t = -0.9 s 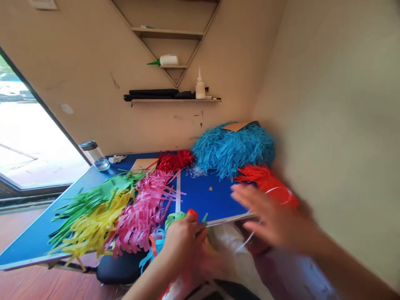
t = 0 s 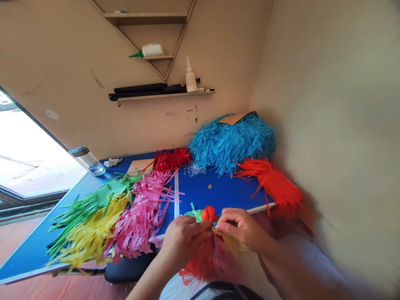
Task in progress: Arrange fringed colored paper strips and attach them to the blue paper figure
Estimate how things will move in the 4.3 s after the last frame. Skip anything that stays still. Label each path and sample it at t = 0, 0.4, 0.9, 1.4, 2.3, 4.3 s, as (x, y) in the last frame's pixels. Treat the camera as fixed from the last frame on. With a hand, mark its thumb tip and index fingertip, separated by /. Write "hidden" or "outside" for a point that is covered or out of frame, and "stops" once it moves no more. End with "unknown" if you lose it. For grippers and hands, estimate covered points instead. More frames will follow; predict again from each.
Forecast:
multicolored paper tassel bundle: (209, 243) (210, 249) (203, 244) (197, 225) (197, 232) hidden
left hand: (208, 229)/(209, 225) (210, 233)/(209, 233) (194, 223)/(196, 224) (187, 195)/(188, 194) (218, 281)/(227, 276) unknown
right hand: (218, 224)/(222, 234) (216, 218)/(220, 230) (220, 214)/(224, 219) (215, 200)/(221, 206) (217, 213)/(220, 224) (273, 246)/(263, 208)

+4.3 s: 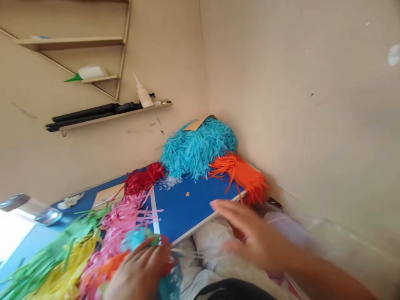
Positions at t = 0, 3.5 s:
right hand: (230, 236)/(218, 204) (151, 173)/(150, 176)

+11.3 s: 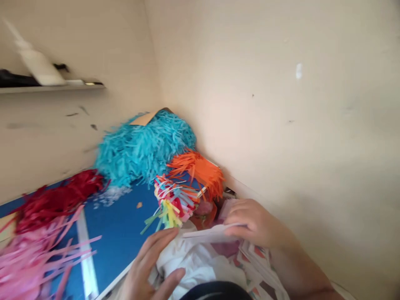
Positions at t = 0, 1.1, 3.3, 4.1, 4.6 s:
white printed packaging box: (209, 235) (145, 286) outside outside outside
left hand: (181, 267)/(175, 234) (118, 251)/(122, 251) unknown
right hand: (229, 235)/(228, 235) (198, 234)/(193, 237) unknown

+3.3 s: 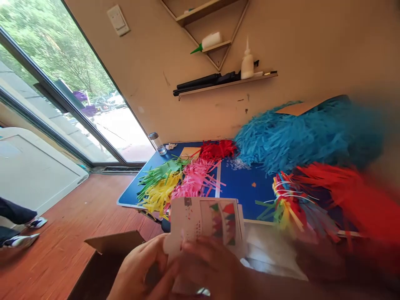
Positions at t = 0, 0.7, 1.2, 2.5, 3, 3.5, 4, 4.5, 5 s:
white printed packaging box: (205, 233) (219, 228) (229, 223) (245, 262) (248, 263) (246, 256) (243, 262) stops
left hand: (177, 261)/(163, 282) (198, 225)/(197, 223) (214, 232)/(211, 233) unknown
right hand: outside/(172, 299) (207, 238)/(207, 222) (209, 231)/(211, 227) outside/(237, 242) (254, 293)/(246, 248) (257, 280)/(252, 263) (251, 276)/(250, 266) (249, 277)/(254, 274) (248, 276)/(247, 268)

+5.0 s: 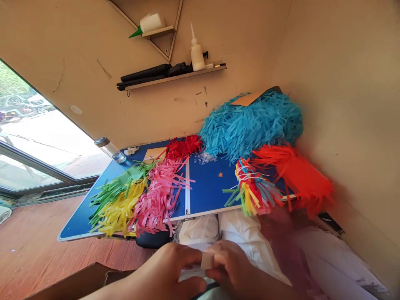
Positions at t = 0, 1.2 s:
left hand: (210, 279)/(211, 282) (214, 248)/(202, 259)
right hand: (211, 276)/(211, 267) (208, 267)/(206, 263)

